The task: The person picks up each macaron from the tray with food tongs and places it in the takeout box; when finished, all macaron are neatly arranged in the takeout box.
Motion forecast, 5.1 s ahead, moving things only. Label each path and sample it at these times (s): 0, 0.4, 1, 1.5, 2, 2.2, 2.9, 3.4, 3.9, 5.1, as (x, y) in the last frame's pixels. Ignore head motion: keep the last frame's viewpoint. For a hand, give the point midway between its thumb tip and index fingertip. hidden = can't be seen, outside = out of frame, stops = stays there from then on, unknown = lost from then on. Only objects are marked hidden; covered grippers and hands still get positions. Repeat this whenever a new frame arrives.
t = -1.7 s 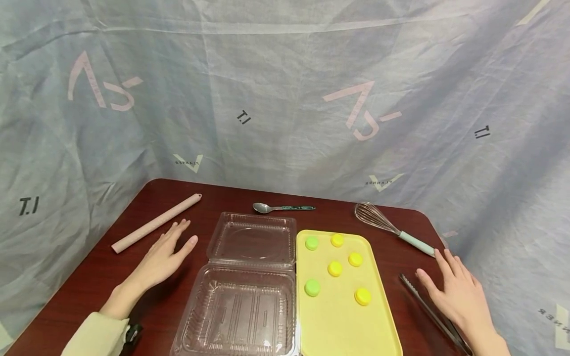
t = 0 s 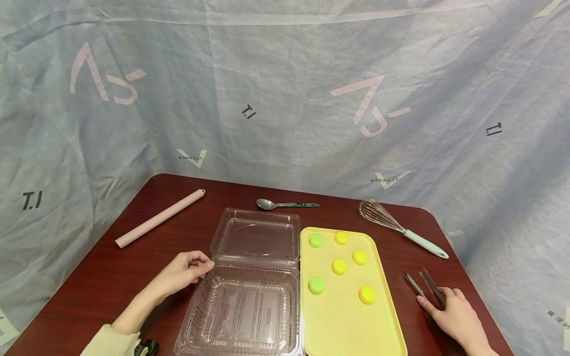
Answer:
metal food tongs: (433, 296) (433, 296) (433, 290) (433, 277) (427, 258) (421, 252) (403, 244) (393, 251) (385, 261) (383, 264)
right hand: (433, 294) (432, 292) (432, 284) (430, 271) (426, 259) (421, 255) (404, 249) (395, 257) (388, 265) (385, 270)

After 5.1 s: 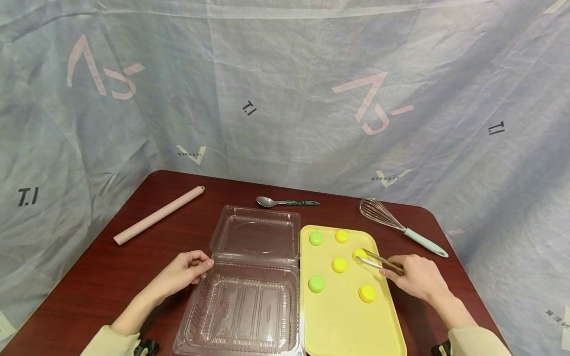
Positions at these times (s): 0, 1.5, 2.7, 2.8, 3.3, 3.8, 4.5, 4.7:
metal food tongs: (385, 264) (370, 252) (319, 251) (315, 253) (290, 260) (268, 275) (255, 286) (253, 287)
yellow macaron: (360, 256) (345, 243) (293, 247) (288, 248) (262, 257) (241, 273) (229, 288) (228, 290)
right hand: (385, 269) (374, 261) (328, 259) (323, 259) (295, 263) (273, 275) (262, 290) (262, 292)

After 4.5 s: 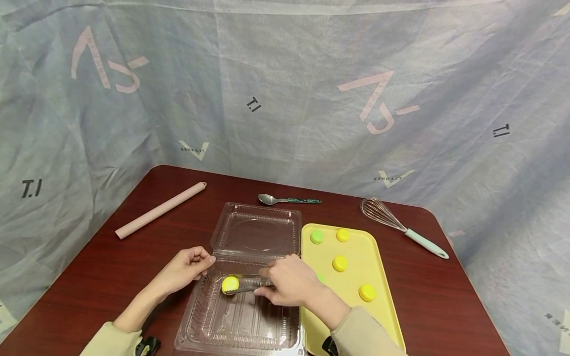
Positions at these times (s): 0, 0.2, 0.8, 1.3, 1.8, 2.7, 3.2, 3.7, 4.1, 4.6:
metal food tongs: (256, 284) (254, 285) (252, 286) (251, 287) (252, 283) (285, 267) (318, 259) (348, 257) (367, 266) (383, 280)
right hand: (263, 287) (263, 289) (262, 292) (261, 293) (264, 289) (294, 273) (318, 262) (351, 262) (371, 270) (387, 286)

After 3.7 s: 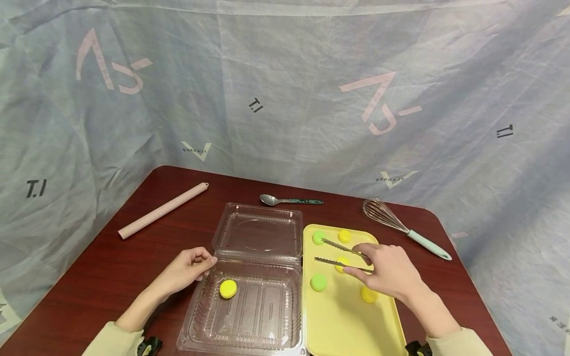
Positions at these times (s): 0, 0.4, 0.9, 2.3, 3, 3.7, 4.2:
metal food tongs: (349, 258) (369, 267) (385, 281) (395, 304) (395, 304) (393, 298) (383, 289)
yellow macaron: (369, 295) (369, 295) (369, 295) (370, 293) (368, 292) (366, 286) (356, 278)
right hand: (352, 263) (372, 271) (389, 288) (402, 314) (399, 313) (395, 305) (388, 300)

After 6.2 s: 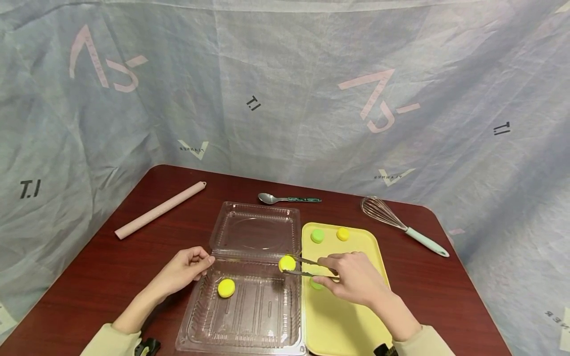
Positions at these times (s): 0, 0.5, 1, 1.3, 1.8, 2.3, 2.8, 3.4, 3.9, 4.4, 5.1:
metal food tongs: (314, 270) (299, 272) (288, 277) (285, 280) (279, 283) (276, 284) (275, 286) (275, 286) (276, 286) (282, 279) (334, 255)
yellow macaron: (287, 264) (272, 268) (262, 276) (258, 278) (253, 283) (251, 284) stops
right hand: (320, 276) (303, 276) (295, 284) (292, 286) (290, 292) (286, 294) (286, 295) (286, 295) (284, 294) (289, 284) (337, 259)

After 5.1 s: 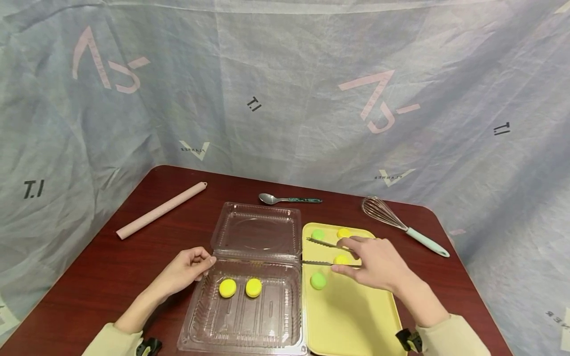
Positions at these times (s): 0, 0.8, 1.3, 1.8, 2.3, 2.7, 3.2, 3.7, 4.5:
metal food tongs: (335, 255) (366, 253) (367, 258) (366, 260) (365, 260) (365, 259) (366, 258) (364, 256) (348, 256)
yellow macaron: (341, 260) (341, 260) (341, 260) (341, 260) (341, 262) (341, 260) (342, 259) (339, 256) (323, 258)
right hand: (338, 259) (369, 257) (372, 263) (372, 264) (371, 264) (369, 263) (373, 264) (375, 265) (360, 266)

